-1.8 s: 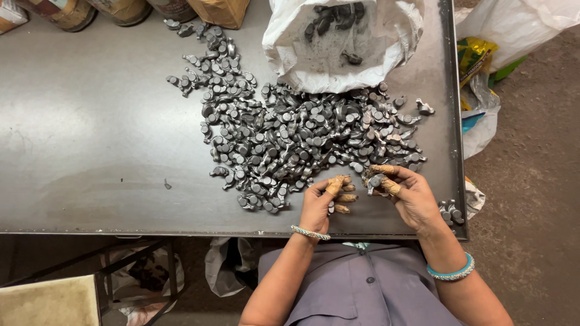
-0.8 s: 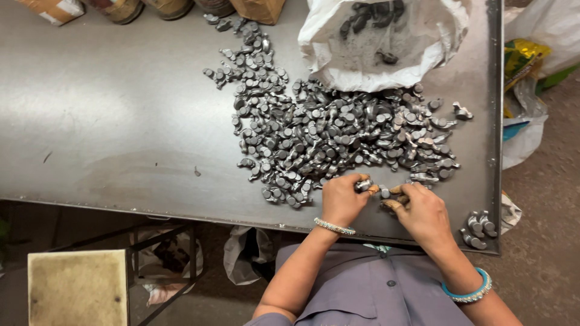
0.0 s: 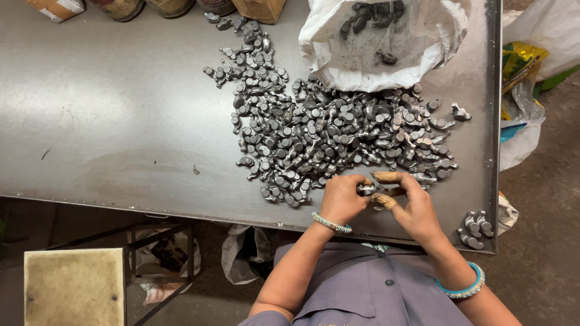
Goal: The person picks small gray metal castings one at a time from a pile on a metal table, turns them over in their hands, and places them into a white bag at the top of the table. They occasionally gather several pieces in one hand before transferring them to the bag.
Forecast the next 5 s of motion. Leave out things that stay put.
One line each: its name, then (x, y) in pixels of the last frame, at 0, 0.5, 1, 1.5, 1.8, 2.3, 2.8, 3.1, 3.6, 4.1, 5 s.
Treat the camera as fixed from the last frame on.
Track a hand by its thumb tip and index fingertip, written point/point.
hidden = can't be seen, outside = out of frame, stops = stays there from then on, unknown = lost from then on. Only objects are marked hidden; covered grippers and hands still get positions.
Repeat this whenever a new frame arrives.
small gray metal casting: (384, 190) (371, 191) (377, 186) (426, 208) hidden hidden hidden hidden hidden hidden hidden
small gray metal casting: hidden hidden hidden (378, 193) (378, 193) (383, 197) (394, 190) (393, 190) (368, 193) hidden hidden
handful of gray metal castings: hidden (356, 215) (366, 220) hidden hidden hidden (364, 219) (368, 216) (363, 203) (343, 192) (356, 198)
small gray metal casting: hidden hidden hidden hidden hidden hidden hidden hidden hidden (390, 192) (406, 186)
left hand: (372, 196)/(369, 183) (379, 203)/(372, 200) (375, 199)/(378, 200) (418, 228)/(414, 223) (420, 222)/(413, 217) (368, 172)/(368, 152) (380, 200)/(377, 195) (380, 189)/(385, 201) (358, 170)/(377, 195) (338, 167)/(353, 177) (349, 166)/(370, 182)
right hand: (384, 199)/(384, 177) (383, 189)/(379, 181) (393, 191)/(386, 184) (432, 219)/(432, 218) (451, 221)/(452, 206) (383, 192)/(384, 182) (407, 192)/(411, 179) (407, 190)/(405, 176) (396, 197)/(391, 188) (392, 198)/(399, 183) (416, 193)/(418, 178)

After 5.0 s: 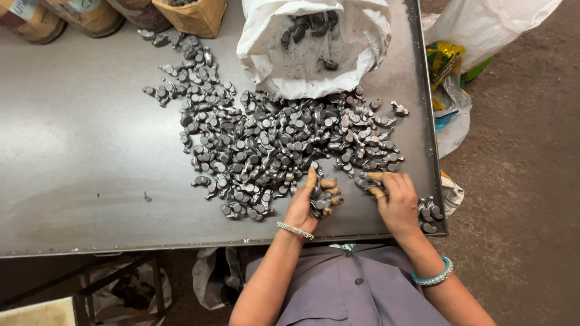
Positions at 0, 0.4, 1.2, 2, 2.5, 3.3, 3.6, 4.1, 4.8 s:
handful of gray metal castings: (320, 201) (321, 203) (318, 199) (332, 188) hidden hidden hidden hidden hidden
small gray metal casting: (364, 183) (360, 186) (352, 190) hidden hidden hidden hidden hidden hidden
small gray metal casting: hidden hidden hidden hidden (359, 162) (343, 189) hidden hidden hidden
small gray metal casting: hidden hidden hidden hidden hidden hidden (345, 169) (347, 172) (359, 185)
left hand: (309, 171)/(332, 183) (315, 175)/(333, 181) (306, 173)/(327, 181) (326, 159)/(344, 164) (332, 77)/(327, 57) (327, 184)/(338, 184) (323, 170)/(329, 169) (330, 176)/(327, 162) (337, 178)/(338, 173)
right hand: (374, 188)/(374, 174) (372, 180)/(369, 173) (362, 196)/(359, 182) (358, 170)/(359, 161) (362, 156)/(361, 141) (350, 193)/(354, 185) (342, 180)/(349, 160) (343, 184)/(352, 168) (368, 188)/(361, 180)

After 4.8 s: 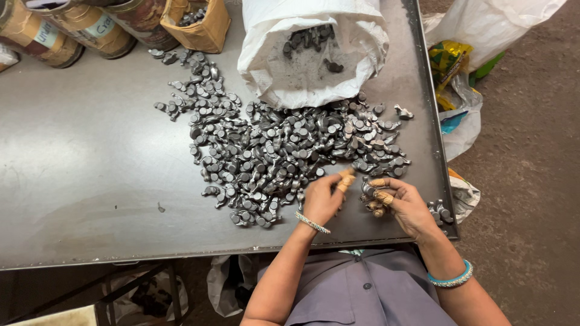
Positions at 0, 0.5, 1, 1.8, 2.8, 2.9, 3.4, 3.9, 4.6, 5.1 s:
small gray metal casting: (368, 189) (332, 202) hidden hidden hidden hidden hidden hidden hidden hidden
small gray metal casting: hidden (354, 178) (366, 191) (373, 193) hidden hidden hidden hidden hidden hidden
small gray metal casting: hidden hidden hidden hidden (364, 188) (368, 189) (345, 202) hidden hidden hidden
handful of gray metal castings: hidden (331, 205) (337, 208) (347, 214) (321, 209) (324, 209) (342, 209) (339, 146) hidden hidden
small gray metal casting: hidden hidden hidden hidden hidden hidden hidden hidden (374, 181) (367, 198)
left hand: (345, 183)/(347, 178) (332, 177)/(344, 185) (335, 190)/(322, 164) (350, 194)/(357, 188) (317, 183)/(332, 189) (320, 183)/(335, 188) (341, 185)/(355, 186) (324, 124)/(344, 120) (358, 177)/(355, 161) (355, 194)/(358, 193)
right hand: (377, 192)/(370, 184) (362, 185)/(353, 169) (370, 198)/(369, 181) (381, 199)/(378, 187) (372, 188)/(369, 175) (379, 189)/(374, 175) (373, 183)/(370, 166) (366, 189)/(359, 176) (387, 181)/(382, 170) (373, 193)/(370, 185)

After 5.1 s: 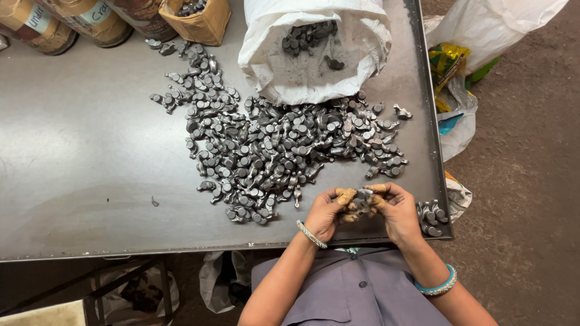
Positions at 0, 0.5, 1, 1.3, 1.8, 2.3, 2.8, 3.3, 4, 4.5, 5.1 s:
small gray metal casting: (362, 197) (326, 204) hidden hidden hidden hidden hidden hidden hidden hidden hidden
small gray metal casting: hidden (378, 146) (372, 181) (370, 188) (327, 201) hidden hidden hidden hidden hidden hidden
small gray metal casting: hidden hidden (361, 171) (361, 171) (360, 170) (371, 191) (341, 203) hidden hidden hidden hidden
handful of gray metal castings: hidden hidden (328, 208) (336, 210) (324, 205) (343, 209) (338, 206) (336, 205) (343, 207) (335, 203) (333, 209)
small gray metal casting: hidden hidden hidden hidden hidden (374, 164) (370, 162) (366, 162) (381, 181) (376, 189) (386, 189)
left hand: (351, 192)/(354, 192) (328, 176)/(340, 188) (335, 185)/(342, 189) (341, 184)/(353, 191) (319, 180)/(332, 190) (342, 184)/(356, 189) (335, 181)/(349, 191) (334, 181)/(347, 191) (342, 182)/(359, 186) (331, 185)/(343, 186) (332, 188)/(344, 188)
right hand: (369, 192)/(366, 184) (373, 152)/(376, 136) (381, 186)/(376, 170) (378, 190)/(370, 179) (353, 180)/(366, 164) (382, 184)/(379, 181) (369, 171)/(371, 155) (361, 175)/(370, 155) (397, 169)/(390, 166) (365, 193)/(376, 181) (393, 182)/(382, 178)

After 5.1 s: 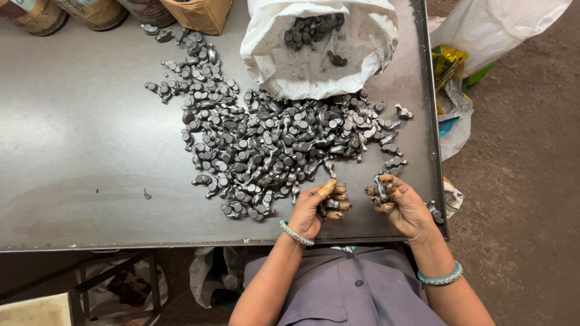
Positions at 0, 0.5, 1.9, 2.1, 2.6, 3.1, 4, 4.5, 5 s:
handful of gray metal castings: (328, 206) (315, 213) hidden hidden hidden hidden hidden hidden hidden
small gray metal casting: (382, 188) (320, 211) hidden hidden hidden hidden hidden hidden hidden
small gray metal casting: hidden hidden (341, 194) (343, 199) (349, 195) (354, 197) hidden hidden hidden
small gray metal casting: hidden hidden (338, 185) (339, 184) (351, 181) (351, 181) (355, 194) (332, 209) hidden
left hand: (328, 185)/(340, 186) (305, 188)/(321, 195) (326, 185)/(325, 171) (326, 193)/(329, 177) (331, 189)/(326, 172) (339, 194)/(341, 190) (349, 207)/(344, 196) (331, 188)/(343, 196) (336, 191)/(337, 190)
right hand: (389, 182)/(379, 177) (330, 177)/(338, 157) (347, 189)/(348, 173) (353, 197)/(349, 178) (353, 202)/(361, 189) (361, 203)/(356, 188) (368, 193)/(368, 179) (355, 205)/(357, 192) (361, 191)/(366, 175)

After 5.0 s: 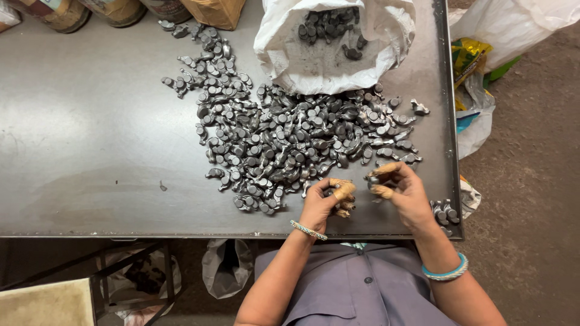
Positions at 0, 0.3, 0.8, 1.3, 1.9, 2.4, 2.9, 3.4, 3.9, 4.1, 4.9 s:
small gray metal casting: (373, 182) (378, 190) (369, 203) hidden hidden hidden hidden hidden hidden hidden hidden
handful of gray metal castings: (335, 208) (351, 211) (352, 215) (341, 209) (343, 205) (349, 209) (333, 80) hidden hidden hidden hidden
small gray metal casting: hidden hidden (382, 169) (386, 167) (379, 183) (364, 199) hidden hidden hidden hidden hidden
small gray metal casting: hidden hidden hidden hidden hidden hidden (383, 191) (379, 188) (373, 175) (372, 170) hidden
left hand: (347, 188)/(348, 186) (357, 185)/(365, 199) (350, 181)/(368, 202) (345, 182)/(357, 191) (343, 177)/(360, 184) (348, 180)/(365, 186) (305, 54)/(333, 56) (344, 156)/(345, 147) (341, 185)/(343, 178) (345, 178)/(349, 171) (312, 201)/(297, 171)
right hand: (374, 188)/(378, 172) (393, 191)/(391, 171) (375, 202)/(373, 189) (376, 172)/(380, 159) (392, 179)/(385, 172) (377, 193)/(373, 187) (383, 200)/(388, 183) (373, 198)/(380, 182) (382, 168)/(367, 162) (380, 165)/(367, 160) (333, 163)/(325, 148)

